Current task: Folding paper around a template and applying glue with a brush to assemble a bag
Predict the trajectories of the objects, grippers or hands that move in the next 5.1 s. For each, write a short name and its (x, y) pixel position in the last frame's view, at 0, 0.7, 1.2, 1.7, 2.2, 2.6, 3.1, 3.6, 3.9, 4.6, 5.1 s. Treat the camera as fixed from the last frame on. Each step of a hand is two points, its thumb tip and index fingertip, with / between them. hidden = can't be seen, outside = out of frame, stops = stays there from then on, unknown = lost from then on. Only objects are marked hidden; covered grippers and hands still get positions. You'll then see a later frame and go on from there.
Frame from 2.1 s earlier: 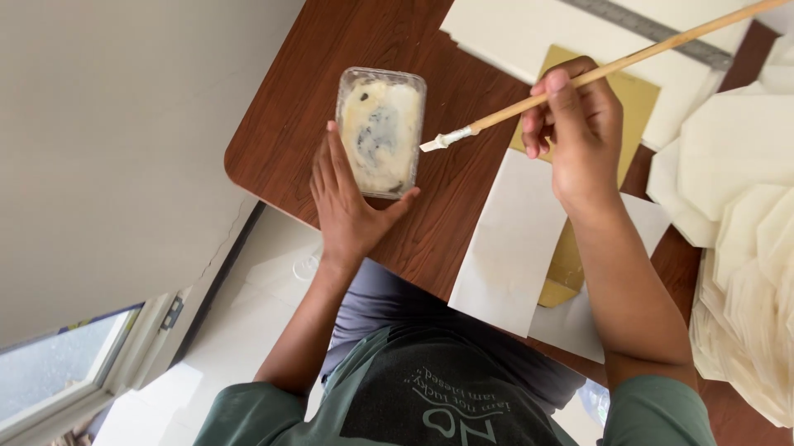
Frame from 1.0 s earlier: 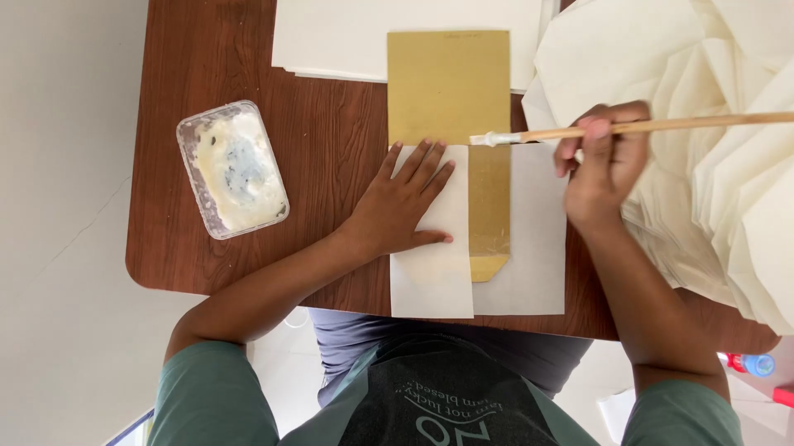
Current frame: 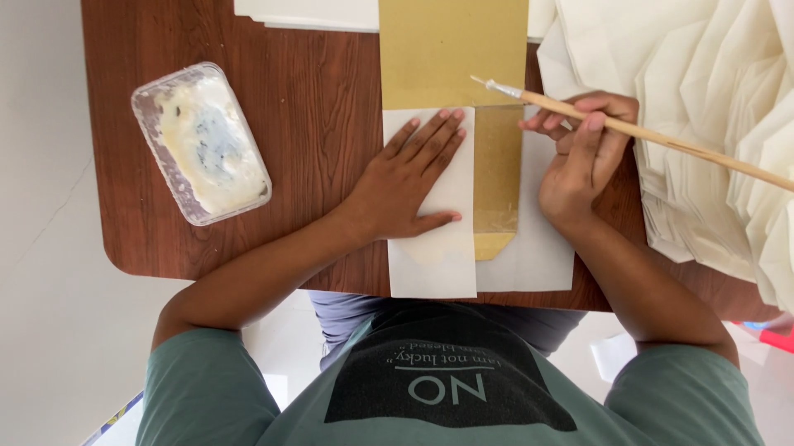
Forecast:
long wooden glue brush: (645, 134) (636, 131) (632, 196) (566, 241) (563, 123) (576, 237) (553, 126) (597, 209) (579, 233) (590, 175) (593, 209)
left hand: (465, 217)/(467, 130) (468, 221)/(475, 132) (466, 245)/(465, 126) (463, 251)/(464, 126) stops
right hand: (604, 118)/(580, 99) (576, 113)/(559, 111) (566, 185)/(550, 177) (494, 209)/(498, 204) (518, 142)/(511, 149) (507, 199)/(506, 190) (522, 142)/(510, 152) (530, 170)/(522, 165) (499, 207)/(500, 201) (512, 147)/(513, 143) (504, 189)/(504, 189)

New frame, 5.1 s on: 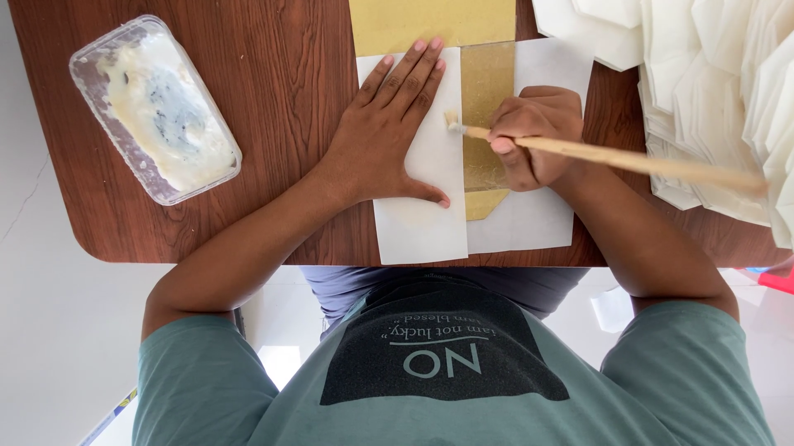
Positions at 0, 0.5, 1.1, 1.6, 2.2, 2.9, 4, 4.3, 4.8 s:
long wooden glue brush: (595, 154) (559, 48) (622, 102) (586, 139) (541, 69) (567, 179) (574, 168) (596, 155) (593, 66)
right hand: (495, 138)/(496, 138) (533, 46)/(523, 63) (542, 88)/(532, 84) (520, 91)/(516, 94) (524, 71)/(509, 94) (498, 129)/(499, 123) (506, 119)/(499, 116) (496, 140)/(502, 152) (522, 65)/(513, 73)

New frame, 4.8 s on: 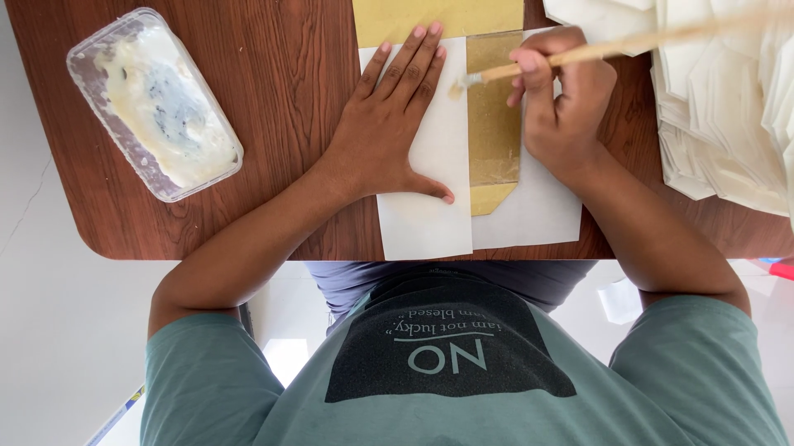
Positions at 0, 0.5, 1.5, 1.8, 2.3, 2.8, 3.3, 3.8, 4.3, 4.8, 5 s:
clear plastic glue tub: (155, 105) (155, 105) (155, 105) (155, 105) (155, 105) (155, 105) (155, 105) (146, 98) (249, 173) (284, 187) (282, 190)
long wooden glue brush: (602, 50) (561, 81) (614, 76) (592, 142) (529, 65) (631, 122) (629, 123) (585, 89) (547, 161) (368, 280) (368, 258)
left hand: (462, 208)/(445, 48) (462, 209)/(444, 47) (464, 211)/(445, 48) (462, 208)/(445, 48) (462, 208)/(444, 47) (463, 206)/(446, 47) (399, 78)/outside (264, 125)/(84, 141) (332, 220)/(187, 202) (348, 243)/(241, 229) (346, 246)/(240, 231)
right hand: (527, 50)/(518, 59) (523, 99)/(508, 126) (514, 117)/(503, 130) (503, 110)/(502, 114) (508, 70)/(492, 99) (551, 79)/(539, 65) (571, 86)/(558, 63) (547, 59)/(567, 46) (486, 145)/(491, 129) (321, 254)/(318, 251) (333, 234)/(323, 232)

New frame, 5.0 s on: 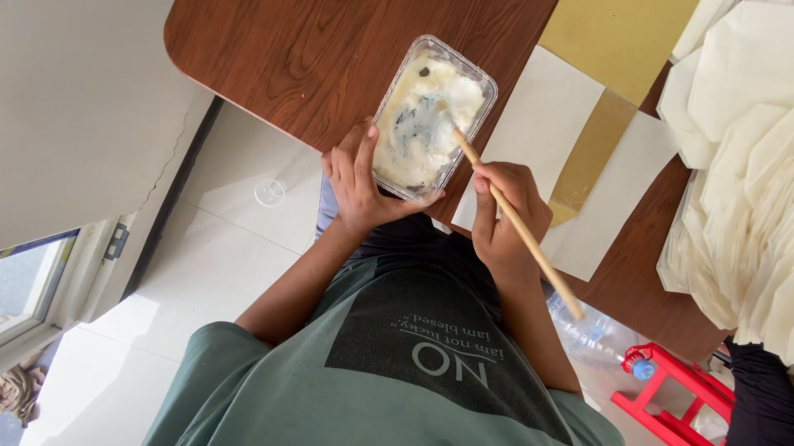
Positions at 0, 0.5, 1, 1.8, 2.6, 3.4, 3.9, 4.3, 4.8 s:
clear plastic glue tub: (431, 118) (433, 117) (434, 116) (412, 89) (398, 78) stops
long wooden glue brush: (506, 206) (567, 212) (508, 207) (658, 205) (658, 297) (677, 264) (702, 185) (614, 298) (688, 211)
left hand: (442, 197)/(374, 132) (442, 193)/(371, 131) (444, 197)/(371, 130) (436, 157)/(356, 92) (544, 199)/(561, 143) (548, 199)/(558, 139) (546, 198)/(557, 138) stops
right hand: (484, 172)/(474, 166) (514, 183)/(496, 176) (465, 177)/(453, 171) (636, 192)/(606, 188) (628, 254)/(602, 242) (640, 217)/(628, 209) (674, 174)/(645, 180) (586, 264)/(577, 252) (656, 194)/(627, 194)

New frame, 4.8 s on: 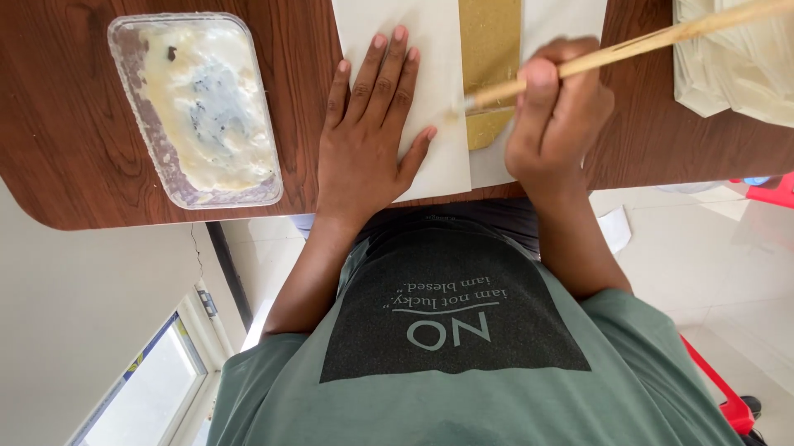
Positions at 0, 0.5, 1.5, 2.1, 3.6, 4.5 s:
long wooden glue brush: (614, 53) (594, 251) (572, 240) (573, 244) (627, 76) (650, 143)
right hand: (549, 60)/(527, 70) (529, 212)/(517, 195) (533, 203)/(523, 178) (513, 209)/(504, 189) (584, 77)/(556, 82) (542, 175)/(523, 176)

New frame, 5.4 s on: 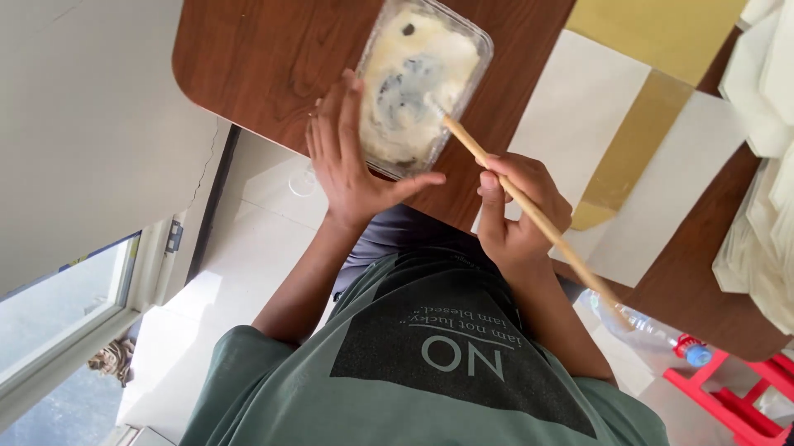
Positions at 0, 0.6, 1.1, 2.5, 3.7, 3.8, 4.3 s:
clear plastic glue tub: (419, 87) (419, 79) (419, 79) (424, 102) (450, 111) stops
long wooden glue brush: (527, 207) (505, 184) (506, 203) (633, 208) (709, 338) (695, 346) (652, 370)
left hand: (447, 178)/(354, 88) (448, 182)/(352, 89) (446, 180)/(350, 92) (450, 180)/(363, 99) (557, 225)/(582, 192) stops
right hand: (491, 174)/(489, 160) (464, 147)/(459, 132) (452, 178)/(447, 164) (611, 202)/(585, 188) (690, 319)/(668, 309) (672, 319)/(659, 311) (636, 340)/(626, 325)

